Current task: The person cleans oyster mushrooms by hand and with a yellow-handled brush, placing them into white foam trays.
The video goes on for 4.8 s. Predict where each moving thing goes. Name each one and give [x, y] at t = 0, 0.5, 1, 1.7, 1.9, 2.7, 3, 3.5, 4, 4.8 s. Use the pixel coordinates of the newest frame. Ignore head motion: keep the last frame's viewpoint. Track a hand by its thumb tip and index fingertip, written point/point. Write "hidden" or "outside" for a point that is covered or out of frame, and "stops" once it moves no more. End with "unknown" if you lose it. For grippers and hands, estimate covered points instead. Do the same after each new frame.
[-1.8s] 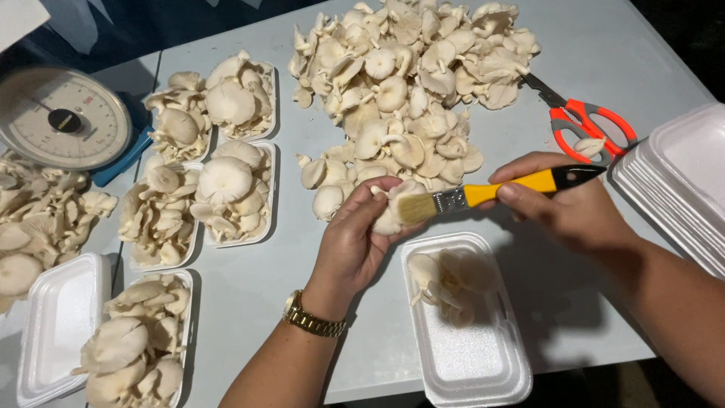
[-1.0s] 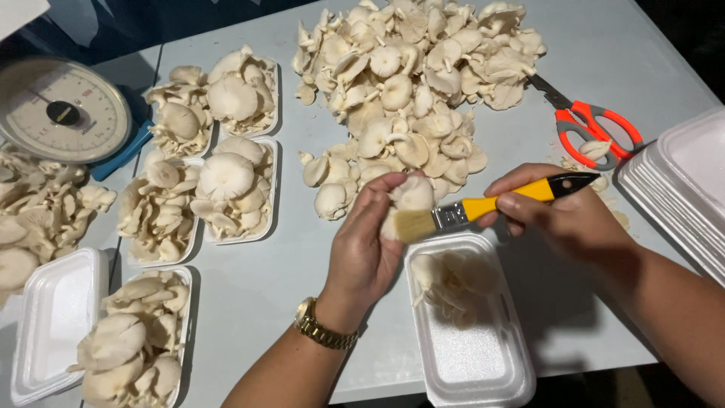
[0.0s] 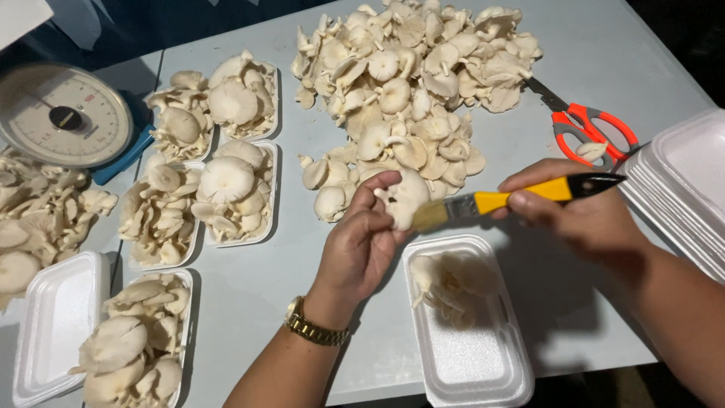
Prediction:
yellow-handled brush: [510, 198] [528, 180] [525, 180] [511, 191] [525, 182] [522, 182] [525, 185] [511, 191] stops
oyster mushroom cluster with thin stem: [404, 198] [413, 197] [407, 196] [412, 211] [410, 207] [413, 211] [407, 198] [400, 187] [407, 190] [411, 197]
left hand: [391, 220]/[395, 179] [409, 211]/[408, 214] [396, 206]/[392, 180] [406, 216]/[409, 186] [401, 211]/[404, 184] [406, 217]/[410, 189] [394, 201]/[398, 177] [381, 195]/[386, 172] [387, 197]/[393, 175] [390, 198]/[400, 179]
right hand: [512, 198]/[502, 192] [534, 176]/[522, 171] [525, 177]/[518, 170] [515, 190]/[506, 183] [527, 177]/[519, 173] [529, 171]/[522, 170] [533, 182]/[523, 174] [515, 188]/[505, 181] [511, 196]/[501, 187] [515, 189]/[506, 181]

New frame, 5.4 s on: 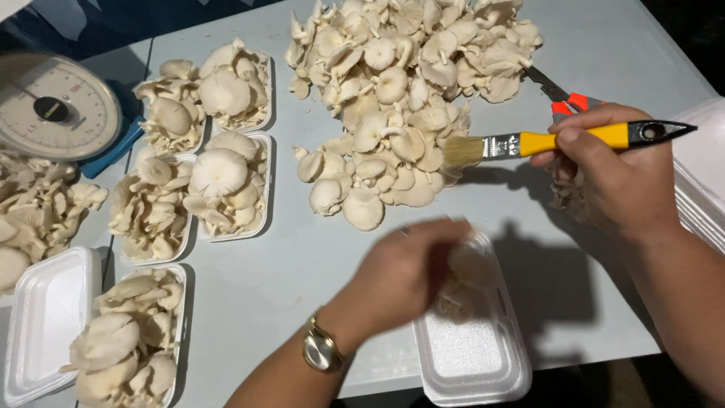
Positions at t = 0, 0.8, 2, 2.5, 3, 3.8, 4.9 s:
yellow-handled brush: [557, 142] [549, 150] [516, 182] [513, 182] [512, 180] [521, 185] [510, 192]
small oyster mushroom: hidden hidden [380, 179] [401, 189] [412, 199] [400, 181] [407, 204]
left hand: [447, 260]/[469, 231] [412, 207]/[426, 207] [374, 187]/[376, 172] [385, 193]/[390, 181] [402, 205]/[406, 188] [381, 186]/[385, 171] [401, 199]/[414, 195]
right hand: [563, 129]/[566, 130] [551, 139]/[546, 142] [524, 180]/[515, 170] [518, 181]/[511, 173] [515, 177]/[506, 173] [522, 183]/[516, 175] [522, 196]/[511, 186]

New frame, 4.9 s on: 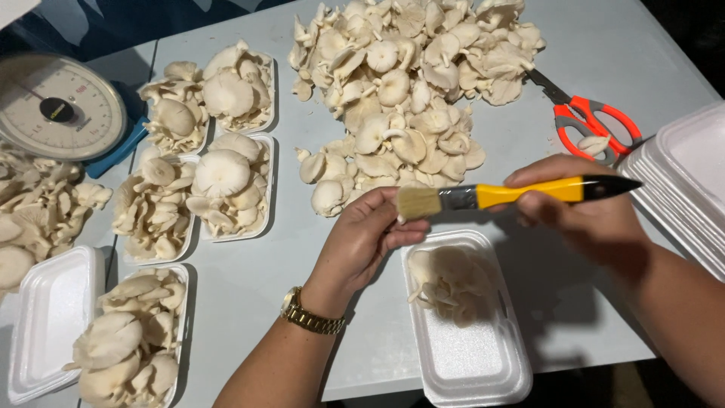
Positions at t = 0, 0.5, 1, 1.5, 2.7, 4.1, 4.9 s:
yellow-handled brush: [511, 195] [533, 164] [529, 171] [527, 172] [526, 172] [522, 178] [526, 166]
small oyster mushroom: [408, 206] [414, 219] [423, 274] [420, 279] hidden hidden hidden
oval-capped oyster mushroom: hidden hidden [362, 209] [362, 209] [346, 168] [306, 169] [306, 169]
left hand: [402, 202]/[415, 198] [403, 219]/[410, 211] [403, 277]/[431, 273] [416, 269]/[427, 269] [330, 175]/[328, 169] [363, 180]/[356, 165] [483, 292]/[473, 302]
right hand: [522, 199]/[511, 189] [532, 160]/[526, 156] [523, 167]/[520, 164] [520, 170]/[517, 167] [521, 169]/[516, 166] [519, 174]/[512, 172] [522, 164]/[516, 158]

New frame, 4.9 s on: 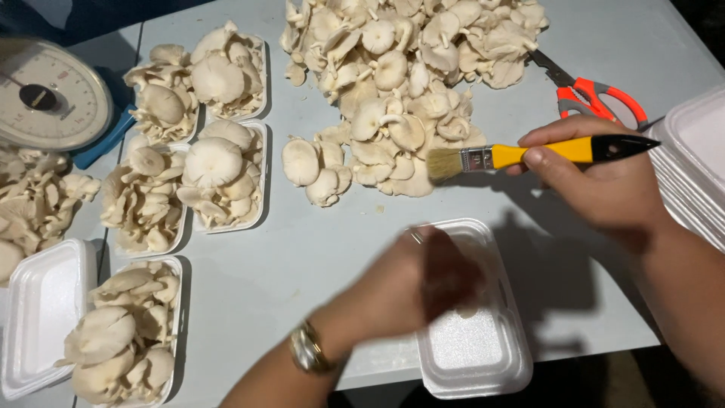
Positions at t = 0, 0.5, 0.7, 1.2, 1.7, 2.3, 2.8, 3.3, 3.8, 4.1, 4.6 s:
yellow-handled brush: [532, 155] [529, 160] [528, 159] [528, 158] [508, 183] [531, 159] [540, 158] [527, 163] [506, 185] [533, 159] [526, 168]
small round-capped oyster mushroom: hidden hidden hidden hidden [386, 189] [404, 202] [401, 189] [407, 198] [400, 201] [401, 203] [398, 207]
left hand: [488, 289]/[478, 298] [465, 275]/[458, 296] [359, 188]/[366, 194] [333, 166]/[335, 161] [370, 175]/[378, 182] [410, 222]/[415, 185] [408, 210]/[399, 172] [408, 215]/[408, 175] [409, 212]/[416, 192] [406, 207]/[410, 197] [391, 201]/[399, 199]
right hand: [529, 153]/[522, 146] [525, 160]/[520, 152] [523, 158]/[516, 152] [523, 156]/[518, 150] [520, 190]/[509, 176] [527, 158]/[522, 152] [539, 158]/[533, 149] [517, 164]/[512, 163] [512, 187]/[502, 178] [529, 161]/[527, 149] [524, 170]/[520, 161]

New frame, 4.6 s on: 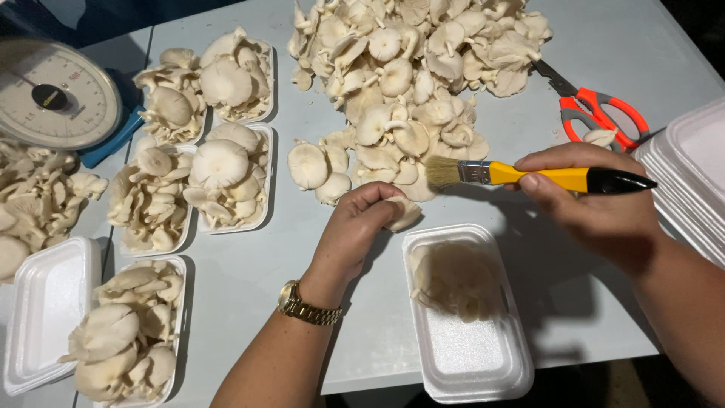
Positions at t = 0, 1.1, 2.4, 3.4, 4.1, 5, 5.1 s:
yellow-handled brush: [530, 177] [534, 192] [510, 214] [504, 220] stops
small round-capped oyster mushroom: [402, 213] [405, 201] [405, 202] [400, 191] stops
left hand: [395, 207]/[403, 206] [408, 203]/[407, 194] [396, 196]/[402, 195] [373, 187]/[385, 186] [376, 173]/[390, 194] [410, 205]/[403, 181] [410, 205]/[405, 184]
right hand: [527, 179]/[524, 170] [526, 189]/[524, 195] [505, 223]/[499, 214] [501, 232]/[494, 218] stops

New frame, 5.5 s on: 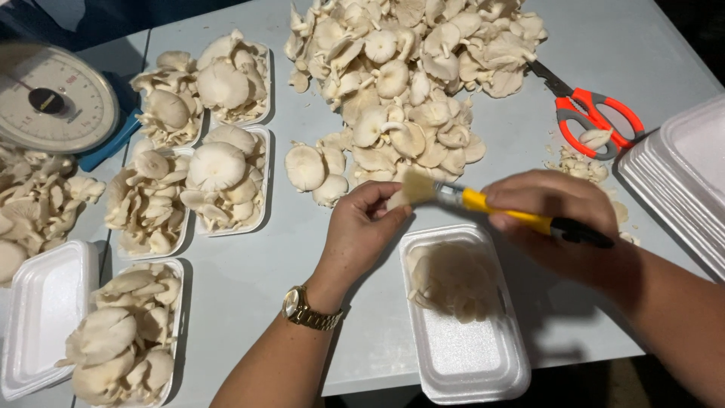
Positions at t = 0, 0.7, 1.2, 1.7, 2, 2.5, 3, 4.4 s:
yellow-handled brush: [502, 210] [515, 193] [508, 201] [505, 209] [513, 206] [494, 220] [481, 218] [478, 215]
small round-capped oyster mushroom: [399, 201] [398, 201] [400, 203] [400, 203] [398, 203] [428, 224] stops
left hand: [410, 210]/[409, 189] [409, 210]/[405, 196] [408, 211]/[408, 197] [409, 213]/[407, 200] [412, 210]/[410, 198] [441, 229]/[439, 216] [440, 229]/[439, 213] [444, 231]/[440, 210]
right hand: [498, 225]/[493, 208] [509, 202]/[509, 191] [500, 215]/[499, 204] [499, 222]/[495, 210] [507, 215]/[503, 206] [460, 220]/[452, 214] [449, 213]/[443, 213] [453, 212]/[443, 209]

